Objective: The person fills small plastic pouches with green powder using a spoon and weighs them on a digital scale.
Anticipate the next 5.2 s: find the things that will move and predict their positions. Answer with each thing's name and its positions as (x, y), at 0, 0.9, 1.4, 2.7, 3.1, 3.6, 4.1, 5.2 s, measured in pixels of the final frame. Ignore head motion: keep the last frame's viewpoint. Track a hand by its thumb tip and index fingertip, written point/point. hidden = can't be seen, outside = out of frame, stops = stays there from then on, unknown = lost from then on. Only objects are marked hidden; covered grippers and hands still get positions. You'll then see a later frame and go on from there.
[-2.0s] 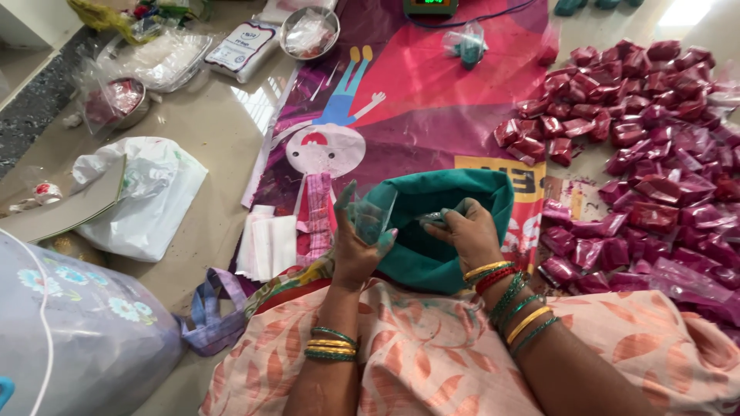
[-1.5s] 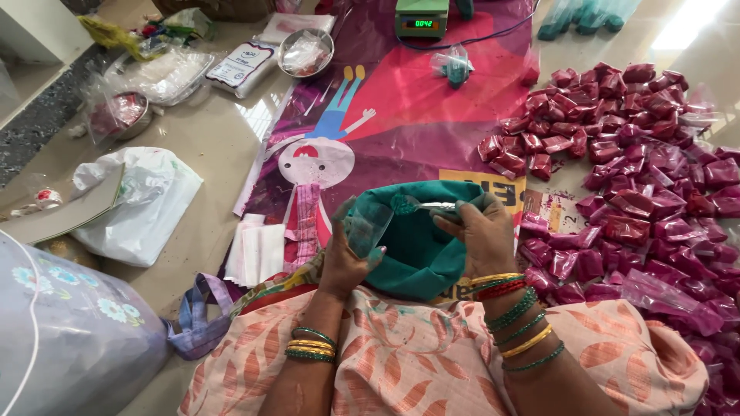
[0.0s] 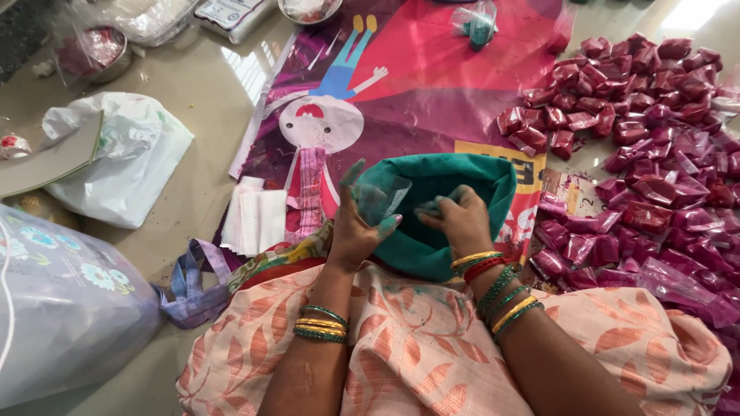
metal spoon: (430, 209) (440, 184) (441, 166) (439, 180) (427, 197) (444, 202) hidden (440, 193)
clear plastic pouch with green powder: (380, 199) (387, 203) (389, 204) (384, 206) (387, 203) (382, 201) (385, 198) (395, 209)
left hand: (400, 220)/(361, 163) (403, 227)/(372, 165) (402, 229)/(373, 166) (399, 228)/(367, 171) (400, 227)/(371, 167) (400, 220)/(366, 165) (401, 219)/(366, 161) (412, 234)/(377, 169)
right hand: (437, 198)/(443, 201) (479, 175)/(478, 174) (468, 183)/(473, 183) (485, 178)/(486, 177) (444, 190)/(445, 192) (468, 182)/(472, 186) (426, 204)/(429, 203) (460, 184)/(460, 184)

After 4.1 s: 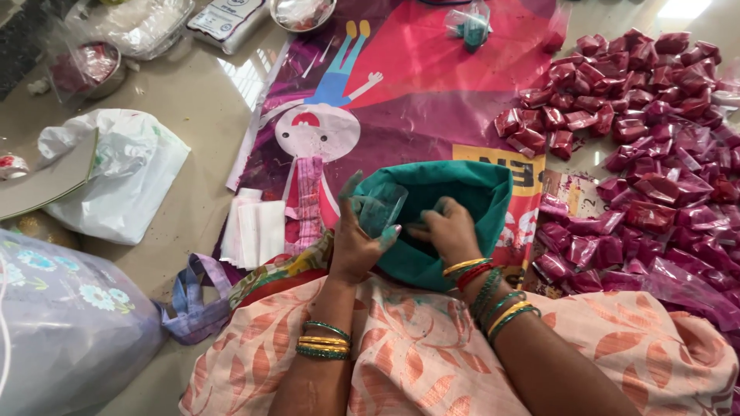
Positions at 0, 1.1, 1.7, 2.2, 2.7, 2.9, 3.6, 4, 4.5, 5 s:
metal spoon: hidden (436, 203) (455, 190) (421, 225) (448, 186) (448, 184) (456, 179) hidden hidden hidden
clear plastic pouch with green powder: (380, 209) (391, 220) (387, 218) (384, 215) (389, 216) (392, 216) (392, 217) (390, 217) (388, 217) (416, 212)
left hand: (398, 229)/(360, 173) (410, 244)/(372, 180) (403, 237)/(364, 179) (400, 231)/(355, 175) (409, 238)/(364, 178) (412, 240)/(368, 178) (406, 239)/(369, 179) (406, 236)/(369, 178) (402, 236)/(369, 180) (367, 205)/(420, 205)
right hand: (424, 212)/(426, 211) (456, 193)/(456, 194) (481, 173)/(484, 184) (424, 209)/(428, 210) (492, 178)/(493, 180) (495, 173)/(498, 178) (470, 191)/(482, 192) (470, 212)/(475, 201) (397, 221)/(401, 215) (456, 214)/(452, 206)

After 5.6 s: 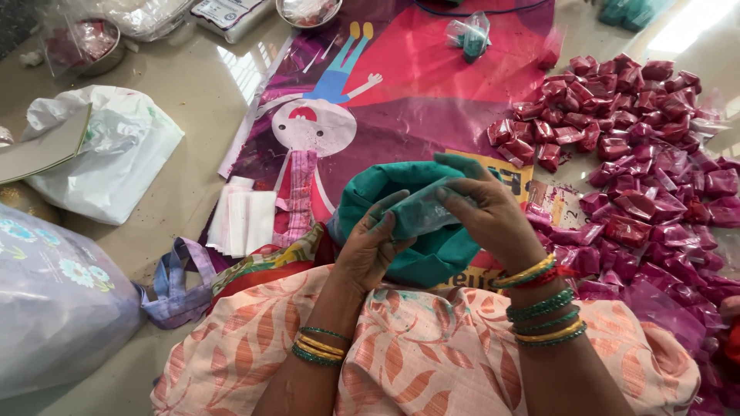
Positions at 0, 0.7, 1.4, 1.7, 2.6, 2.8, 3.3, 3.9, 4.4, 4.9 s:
metal spoon: hidden (458, 218) (423, 218) (430, 202) (405, 201) (447, 162) (457, 166) (467, 170) (422, 203) (417, 190)
clear plastic pouch with green powder: (423, 209) (373, 181) (372, 184) (364, 186) (384, 195) (378, 191) (369, 179) (386, 190) (394, 194) (399, 194)
left hand: (390, 213)/(402, 194) (344, 195)/(358, 188) (337, 195)/(357, 190) (329, 191)/(348, 186) (353, 190)/(377, 192) (347, 190)/(370, 190) (341, 192)/(360, 186) (353, 196)/(368, 188) (361, 195)/(377, 189) (368, 196)/(389, 196)
right hand: (441, 198)/(434, 191) (463, 208)/(474, 201) (419, 215)/(425, 221) (471, 192)/(471, 192) (410, 211)/(414, 206) (472, 181)/(477, 186) (410, 218)/(419, 222) (516, 172)/(521, 176) (434, 210)/(432, 201) (433, 207)/(440, 204)

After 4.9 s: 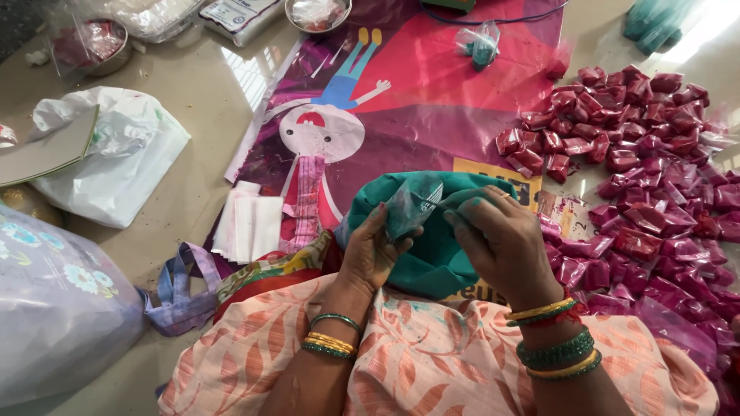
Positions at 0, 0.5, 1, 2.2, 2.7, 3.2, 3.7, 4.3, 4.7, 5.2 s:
metal spoon: (435, 205) (506, 172) (428, 238) (455, 196) (471, 222) (458, 219) (447, 215) (450, 213) (452, 210) (480, 230)
clear plastic pouch with green powder: (410, 206) (384, 182) (376, 183) (409, 200) (383, 188) (378, 189) (381, 199) (413, 212) (403, 208) (399, 190)
left hand: (379, 207)/(400, 207) (356, 203)/(378, 193) (344, 208)/(360, 195) (365, 206)/(379, 197) (352, 202)/(373, 192) (358, 205)/(380, 193) (341, 199)/(371, 197) (361, 202)/(395, 203) (366, 200)/(393, 202) (368, 206)/(376, 194)
right hand: (451, 222)/(458, 219) (559, 179)/(563, 182) (425, 234)/(434, 232) (481, 211)/(481, 210) (486, 214)/(492, 223) (430, 237)/(435, 240) (496, 211)/(498, 209) (451, 237)/(456, 239) (466, 223)/(470, 224) (493, 215)/(508, 216)

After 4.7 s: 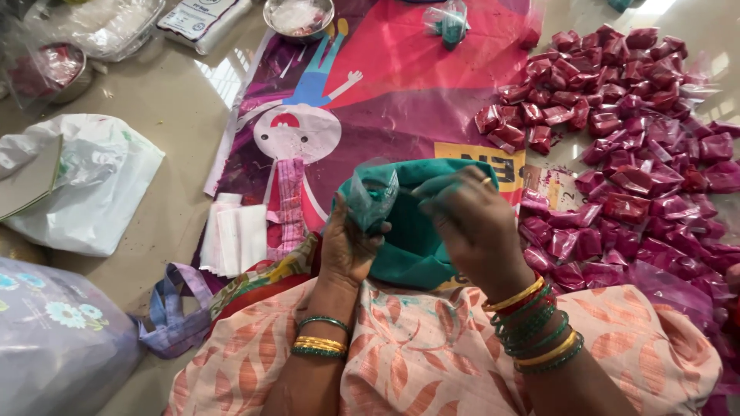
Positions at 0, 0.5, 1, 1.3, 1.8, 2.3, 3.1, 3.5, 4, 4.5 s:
metal spoon: (414, 194) (455, 210) hidden hidden hidden hidden hidden hidden hidden hidden
clear plastic pouch with green powder: (371, 198) (365, 179) (392, 191) (375, 185) outside (456, 2) (469, 19) stops
left hand: (339, 194)/(367, 192) (340, 200)/(347, 186) (371, 206)/(370, 183) (374, 207)/(369, 184) (360, 220)/(389, 197) (370, 218)/(405, 203) (274, 202)/(260, 194) (232, 242)/(226, 241) (234, 227)/(230, 233) (317, 216)/(317, 209)
right hand: (429, 206)/(433, 207) (466, 194)/(481, 193) (401, 225)/(421, 167) (380, 193)/(378, 174) outside (445, 14)/(452, 14) (468, 197)/(471, 197) (454, 186)/(460, 182) (456, 198)/(460, 196) (436, 203)/(428, 202)

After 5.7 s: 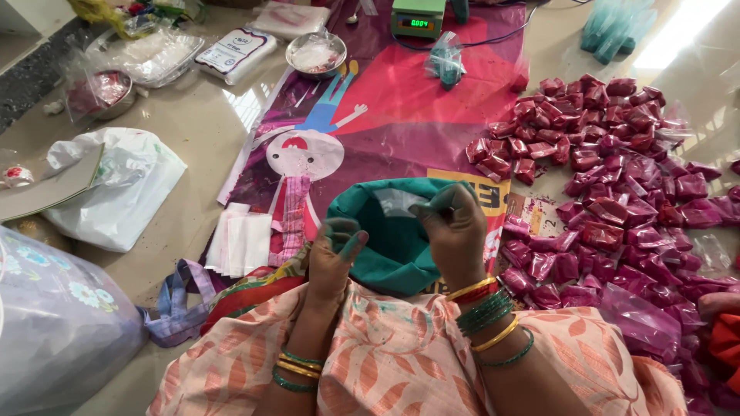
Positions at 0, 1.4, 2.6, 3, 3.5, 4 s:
empty clear plastic pouch: (400, 203) (357, 232) (363, 239) (387, 243) (373, 241) (371, 245)
left hand: (362, 238)/(349, 226) (346, 234)/(343, 233) (363, 268)/(349, 199) (391, 275)/(390, 215) (387, 269)/(364, 210) (392, 272)/(358, 205)
right hand: (413, 207)/(434, 215) (382, 252)/(367, 245) (378, 281)/(350, 256) (394, 292)/(375, 282) (440, 204)/(438, 200) (391, 276)/(395, 265)

